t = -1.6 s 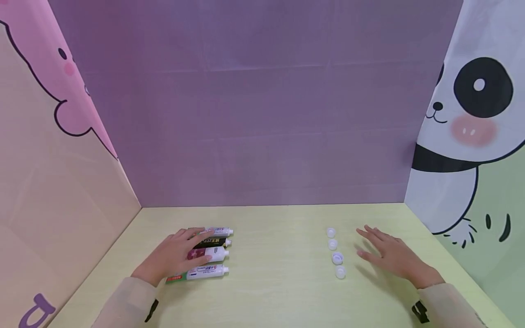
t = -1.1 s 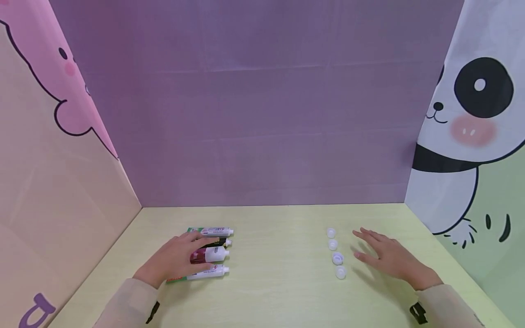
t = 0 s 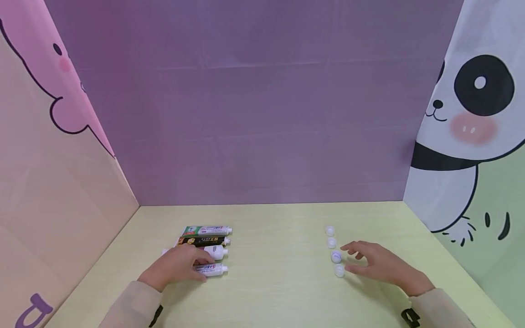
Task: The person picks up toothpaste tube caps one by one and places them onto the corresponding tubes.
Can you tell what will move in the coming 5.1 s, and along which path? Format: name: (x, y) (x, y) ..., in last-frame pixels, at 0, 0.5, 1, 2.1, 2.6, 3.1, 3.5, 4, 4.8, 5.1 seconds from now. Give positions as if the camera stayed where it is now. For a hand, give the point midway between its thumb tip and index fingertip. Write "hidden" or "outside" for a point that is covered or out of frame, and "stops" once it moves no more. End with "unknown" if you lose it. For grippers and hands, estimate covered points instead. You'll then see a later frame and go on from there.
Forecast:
green and white toothpaste tube: (199, 270) (197, 269) (201, 266) (220, 263) (226, 261) (231, 261) (233, 253) (237, 252) (246, 251) (248, 250)
small white toothpaste cap: (340, 271) (340, 271) (340, 271) (340, 270) (337, 268) (331, 261) (321, 254) (315, 251) (308, 248) (302, 249)
left hand: (205, 270) (205, 270) (209, 265) (227, 261) (232, 260) (237, 260) (240, 252) (244, 252) (252, 252) (255, 251)
right hand: (334, 256) (332, 258) (330, 263) (328, 269) (326, 264) (320, 260) (311, 252) (305, 249) (299, 248) (292, 247)

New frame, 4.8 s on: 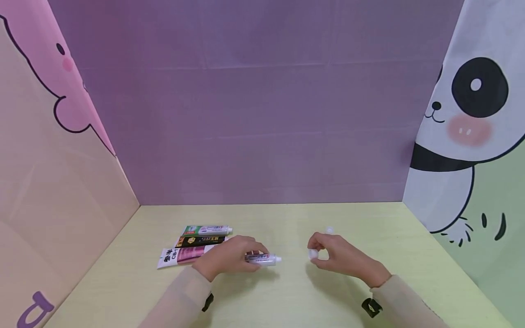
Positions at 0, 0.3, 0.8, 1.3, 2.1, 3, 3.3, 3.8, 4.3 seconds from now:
green and white toothpaste tube: (250, 259) (253, 258) (258, 258) (262, 257) (262, 255) stops
small white toothpaste cap: (313, 253) (306, 254) (298, 256) (293, 258) (291, 255) stops
left hand: (256, 258) (259, 258) (264, 258) (267, 258) (267, 256) stops
right hand: (303, 254) (297, 252) (291, 255) (286, 256) (284, 254) stops

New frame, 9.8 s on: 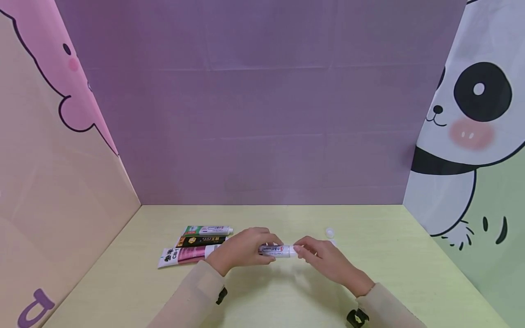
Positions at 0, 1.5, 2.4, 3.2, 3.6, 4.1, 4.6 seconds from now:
green and white toothpaste tube: (265, 251) (267, 251) (266, 251) (269, 252) (272, 251) (272, 257) (273, 270)
small white toothpaste cap: (294, 251) (295, 253) (296, 251) (299, 251) (302, 250) (302, 256) (303, 269)
left hand: (271, 251) (273, 253) (273, 253) (269, 253) (257, 252) (257, 257) (257, 269)
right hand: (287, 247) (289, 253) (285, 252) (286, 252) (289, 250) (288, 257) (290, 270)

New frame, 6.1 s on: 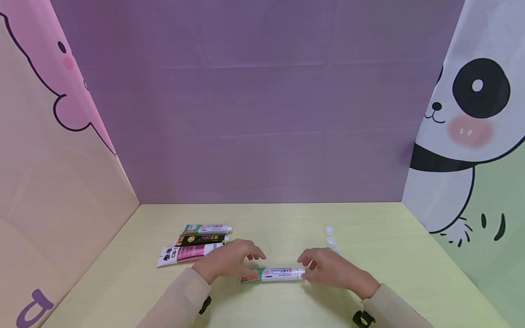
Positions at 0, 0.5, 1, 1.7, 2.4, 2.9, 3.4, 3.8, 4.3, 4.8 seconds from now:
pink and white toothpaste tube: (192, 253) (192, 253) (192, 253) (201, 251) (198, 247) (198, 242) (201, 241) (210, 243) (219, 241) (227, 243)
wide white toothpaste cap: (337, 252) (337, 252) (337, 252) (337, 252) (333, 254) (334, 254) (333, 254) (333, 254) (331, 249) (321, 246)
left hand: (254, 264) (235, 247) (215, 248) (203, 252) (205, 248) (208, 242) (214, 237) (220, 239) (232, 239) (243, 241)
right hand: (293, 268) (301, 257) (311, 252) (320, 249) (322, 252) (322, 253) (322, 253) (321, 251) (319, 247) (310, 245)

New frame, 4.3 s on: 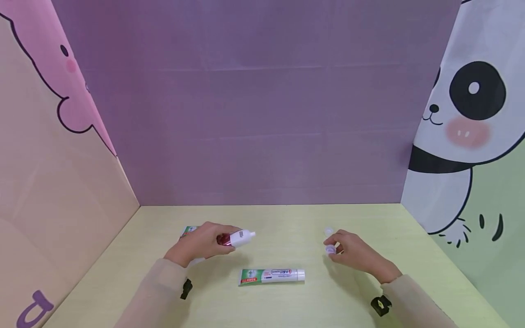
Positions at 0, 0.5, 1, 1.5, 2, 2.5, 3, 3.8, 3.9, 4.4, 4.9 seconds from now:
pink and white toothpaste tube: (222, 240) (234, 241) (245, 244) (252, 246) (256, 248) (260, 249) stops
wide white toothpaste cap: (331, 250) (322, 247) (313, 247) (308, 247) (301, 247) (298, 251) (295, 250) stops
left hand: (232, 240) (243, 243) (255, 246) (262, 249) (265, 250) (269, 253) stops
right hand: (319, 248) (310, 246) (302, 246) (299, 246) (291, 247) (290, 250) (287, 250) (286, 245) (286, 244) (287, 247) (287, 249)

